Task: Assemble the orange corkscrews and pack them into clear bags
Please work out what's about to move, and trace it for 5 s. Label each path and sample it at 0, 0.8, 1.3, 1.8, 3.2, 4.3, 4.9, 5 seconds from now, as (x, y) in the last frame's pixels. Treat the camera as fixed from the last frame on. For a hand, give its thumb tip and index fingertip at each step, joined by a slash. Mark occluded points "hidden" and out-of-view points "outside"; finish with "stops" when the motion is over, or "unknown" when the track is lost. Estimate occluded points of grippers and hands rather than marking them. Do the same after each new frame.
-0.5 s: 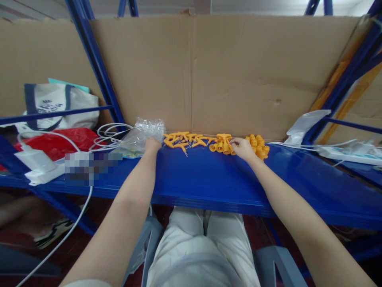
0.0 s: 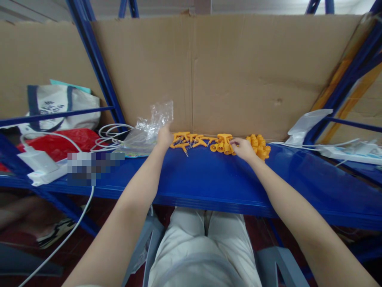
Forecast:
clear plastic bag with colorful header: (159, 124) (196, 149) (197, 150) (197, 150) (192, 151) (185, 152) stops
left hand: (168, 135)/(172, 123) (178, 140)/(171, 134) unknown
right hand: (232, 144)/(227, 145) (231, 146)/(226, 139) (231, 147)/(226, 139) (231, 147)/(226, 140) (221, 151)/(214, 152) (227, 147)/(229, 147) (225, 149)/(228, 146) (228, 146)/(229, 143)

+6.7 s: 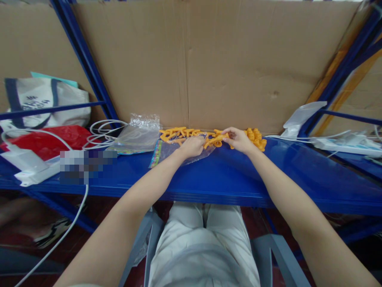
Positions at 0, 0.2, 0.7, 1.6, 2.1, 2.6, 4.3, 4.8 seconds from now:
clear plastic bag with colorful header: (180, 152) (180, 153) (183, 154) (187, 154) (185, 152) (188, 151) (205, 152) (208, 149)
orange corkscrew: (217, 140) (216, 142) (217, 143) (201, 148) (202, 147) (202, 145) (201, 153) (203, 149)
left hand: (203, 145)/(204, 147) (203, 147)/(205, 150) (203, 144)/(206, 147) (181, 133)/(177, 125) unknown
right hand: (220, 138)/(221, 135) (220, 140)/(220, 136) (221, 140)/(223, 137) (209, 148)/(211, 143) (209, 147)/(213, 142) (210, 146)/(213, 141) (210, 155)/(209, 149) (211, 152)/(211, 146)

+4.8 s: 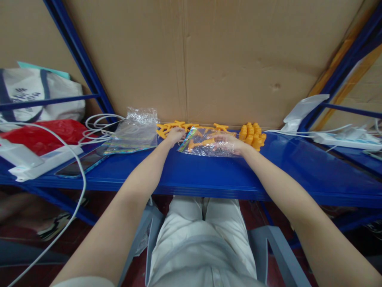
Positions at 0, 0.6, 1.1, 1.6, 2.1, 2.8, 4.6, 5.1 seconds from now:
clear plastic bag with colorful header: (207, 143) (207, 144) (208, 144) (207, 145) (207, 145) (197, 142) (190, 140) (198, 145)
orange corkscrew: (202, 143) (201, 147) (201, 148) (200, 151) (198, 150) (186, 146) (181, 144) (186, 148)
orange corkscrew: hidden hidden hidden hidden hidden (227, 134) (226, 137) (211, 138)
left hand: (186, 133)/(189, 132) (192, 135)/(193, 132) (197, 138)/(197, 140) (197, 140)/(196, 139) (196, 138)/(194, 140) (180, 137)/(183, 134) (178, 134)/(180, 132) (181, 138)/(183, 136)
right hand: (210, 147)/(210, 141) (211, 151)/(210, 145) (212, 152)/(209, 146) (210, 150)/(206, 148) (209, 149)/(208, 149) (229, 128)/(228, 130) (227, 132)/(230, 129) (215, 133)/(220, 131)

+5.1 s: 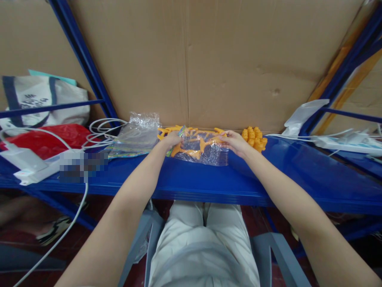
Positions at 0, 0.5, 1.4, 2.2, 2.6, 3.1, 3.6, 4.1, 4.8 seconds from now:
clear plastic bag with colorful header: (199, 149) (206, 148) (210, 149) (203, 145) (195, 145) stops
orange corkscrew: (187, 152) (192, 154) (202, 157) (196, 152) (188, 151) stops
orange corkscrew: (212, 142) (207, 139) (204, 140) (199, 137) (190, 138) stops
orange corkscrew: hidden hidden hidden hidden (226, 137) (225, 138) (223, 134) (230, 128) (239, 131)
right hand: (217, 137)/(221, 136) (214, 140)/(216, 135) (213, 141)/(212, 135) (220, 136)/(218, 133) (230, 144)/(226, 136) (227, 143)/(228, 139) (230, 139)/(224, 133) (235, 132)/(231, 125) (239, 124)/(242, 115)

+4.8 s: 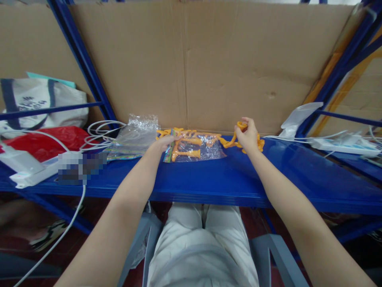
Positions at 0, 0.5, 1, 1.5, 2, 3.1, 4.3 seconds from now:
clear plastic bag with colorful header: (194, 147) (194, 148) (193, 148) (192, 148) (195, 150) (194, 152) (200, 159)
orange corkscrew: (187, 154) (187, 153) (187, 154) (187, 155) (188, 157) (189, 157) (192, 164)
orange corkscrew: (189, 141) (189, 141) (189, 142) (189, 142) (190, 145) (191, 145) (195, 151)
orange corkscrew: (237, 133) (229, 140) (220, 148) (211, 147) (210, 142) (209, 146) (210, 153)
left hand: (184, 136)/(186, 138) (184, 137)/(186, 137) (185, 137)/(186, 139) (186, 137)/(187, 139) (189, 140)/(188, 144) (190, 138)/(190, 144) (195, 147)/(193, 148)
right hand: (236, 127)/(239, 117) (225, 140)/(226, 138) (223, 151)/(216, 149) (217, 149)/(215, 151) (214, 145)/(214, 143) (210, 152)/(209, 151) (212, 153)/(206, 151)

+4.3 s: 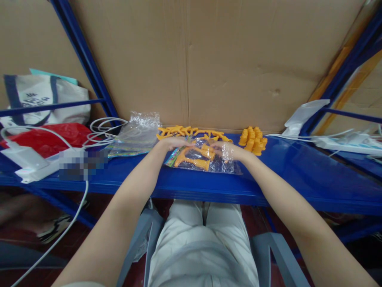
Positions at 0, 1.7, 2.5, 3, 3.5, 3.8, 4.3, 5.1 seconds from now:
orange corkscrew: (212, 151) (212, 146) (208, 142) (210, 144) (212, 144) (213, 146) (212, 149) hidden
left hand: (196, 145)/(195, 146) (204, 140)/(205, 132) (195, 131)/(195, 130) (195, 131)/(197, 130) (200, 135)/(199, 132) (204, 142)/(203, 135) stops
right hand: (214, 151)/(208, 149) (211, 149)/(205, 148) (211, 142)/(217, 138) (208, 144)/(208, 144) (210, 143)/(212, 143) (210, 146)/(214, 146) (209, 150)/(209, 154) (208, 148)/(208, 151)

